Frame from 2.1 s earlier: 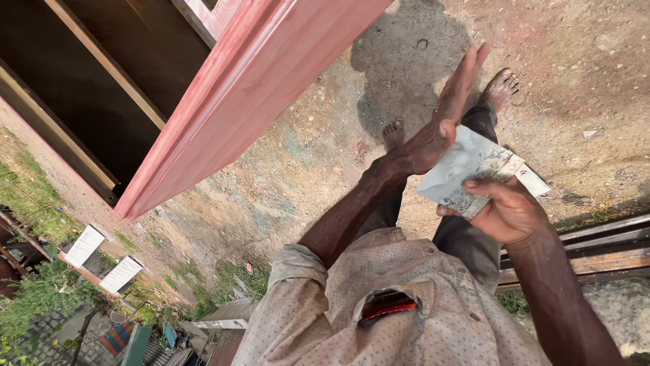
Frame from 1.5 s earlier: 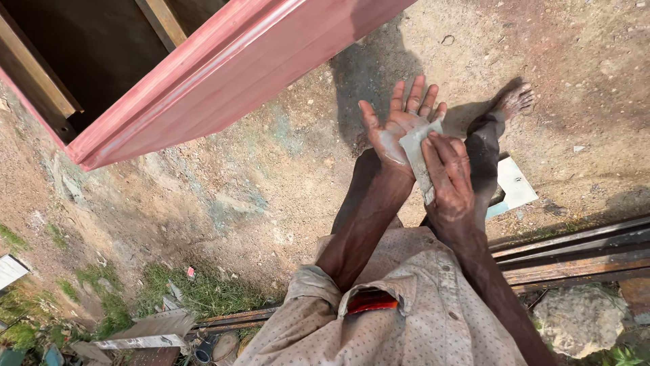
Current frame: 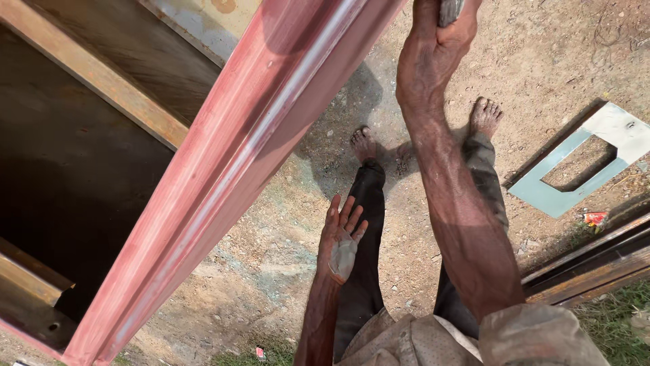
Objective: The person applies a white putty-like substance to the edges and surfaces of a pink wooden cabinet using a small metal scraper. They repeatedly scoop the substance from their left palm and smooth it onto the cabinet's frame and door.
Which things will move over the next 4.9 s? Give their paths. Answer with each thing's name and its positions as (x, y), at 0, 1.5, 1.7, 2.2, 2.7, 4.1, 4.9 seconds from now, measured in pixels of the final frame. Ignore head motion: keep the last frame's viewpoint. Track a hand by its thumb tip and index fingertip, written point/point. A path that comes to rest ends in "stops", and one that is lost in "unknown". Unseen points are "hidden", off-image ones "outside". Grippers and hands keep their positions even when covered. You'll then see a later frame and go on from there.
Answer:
small flat metal scraper: (450, 10) (420, 129) (391, 228) (462, 139) (442, 57) (401, 315) (235, 335)
left hand: (331, 214)/(338, 196) (332, 203)/(341, 181) (322, 177)/(344, 150) (315, 184)/(345, 146) (325, 211)/(350, 182) (343, 290)/(356, 221) (198, 289)/(215, 247)
right hand: outside (414, 139)/(405, 110) (391, 233)/(388, 209) (459, 155)/(458, 136) (452, 46)/(470, 37) (402, 327)/(391, 309) (258, 333)/(220, 336)

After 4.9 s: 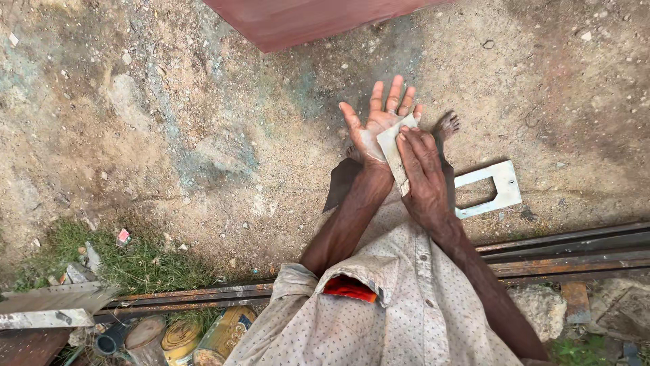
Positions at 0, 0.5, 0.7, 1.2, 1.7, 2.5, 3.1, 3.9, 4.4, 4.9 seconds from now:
small flat metal scraper: (396, 150) (437, 137) (395, 170) (479, 36) outside (516, 8) (400, 120) (604, 269) outside outside
left hand: (342, 104)/(386, 80) (387, 68)/(400, 37) (372, 69)/(390, 54) (347, 113)/(349, 108) (344, 108)/(344, 110) (372, 108)/(373, 106) (386, 45)/(413, 43) outside outside outside
right hand: (405, 165)/(403, 137) (432, 159)/(428, 135) (407, 188)/(390, 163) (467, 46)/(473, 43) outside (530, 1)/outside (402, 147)/(418, 113) (593, 278)/(579, 267) (641, 325)/outside outside

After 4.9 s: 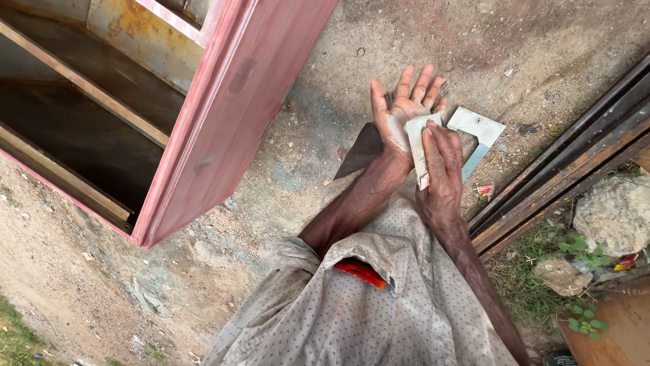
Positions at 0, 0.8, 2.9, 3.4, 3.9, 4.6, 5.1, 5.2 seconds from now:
small flat metal scraper: (419, 145) (485, 63) (365, 4) (363, 32) (360, 65) (375, 105) (376, 62) (377, 51)
left hand: (371, 82)/(412, 63) outside (342, 80)/(347, 85) (344, 77)/(349, 82) (324, 81)/(330, 77) (344, 74)/(355, 70) (354, 66)/(353, 68) (352, 60)/(353, 61)
right hand: (417, 157)/(424, 129) (495, 72)/(487, 49) outside (359, 2)/outside (361, 69)/(356, 50) (379, 111)/(368, 99) unknown

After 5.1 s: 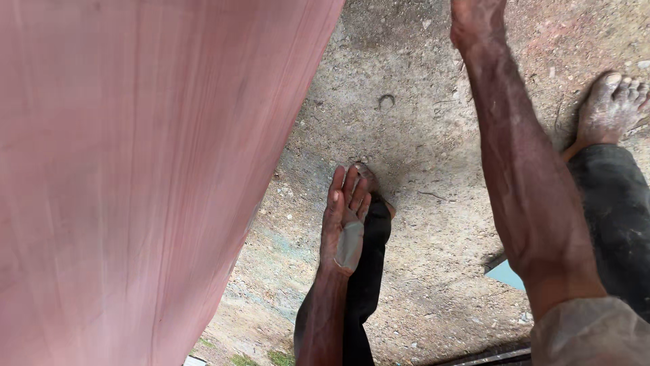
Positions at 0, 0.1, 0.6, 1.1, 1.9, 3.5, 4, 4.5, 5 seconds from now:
small flat metal scraper: (390, 163) (391, 137) (395, 28) (390, 116) (384, 251) outside (354, 64) (381, 220) (601, 46)
left hand: (336, 196)/(342, 170) (328, 200)/(338, 169) (342, 189)/(354, 156) (341, 190)/(351, 158) (335, 200)/(361, 171) (351, 173)/(355, 154) (332, 171)/(337, 154) (325, 168)/(346, 140) (342, 207)/(364, 176)

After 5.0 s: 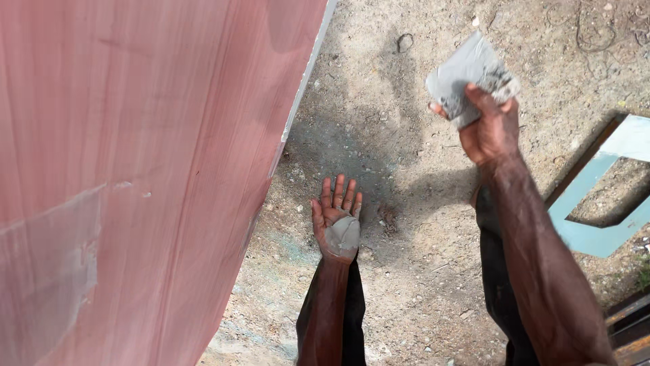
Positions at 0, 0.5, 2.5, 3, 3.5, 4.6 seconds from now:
small flat metal scraper: (470, 79) (505, 36) hidden outside (387, 19) (411, 143)
left hand: (309, 199)/(327, 176) (330, 172)/(343, 152) (351, 205)/(367, 190) (348, 196)/(368, 179) (337, 186)/(358, 168) (291, 129)/(318, 100)
right hand: (471, 93)/(467, 86) (501, 50)/(526, 59) unknown

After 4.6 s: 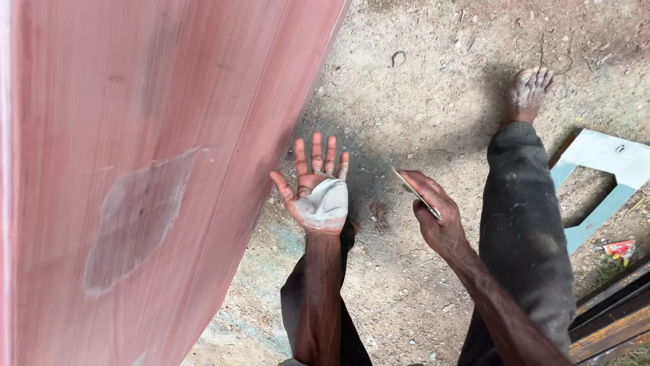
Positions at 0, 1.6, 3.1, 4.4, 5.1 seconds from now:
small flat metal scraper: (415, 192) (439, 14) (420, 168) hidden (438, 234)
left hand: (276, 178)/(307, 144) (352, 238)/(378, 221) (302, 193)/(327, 165) (327, 214)/(356, 190) (325, 215)/(359, 169)
right hand: (409, 208)/(396, 184) outside (411, 182)/(408, 174) outside (449, 243)/(440, 233)

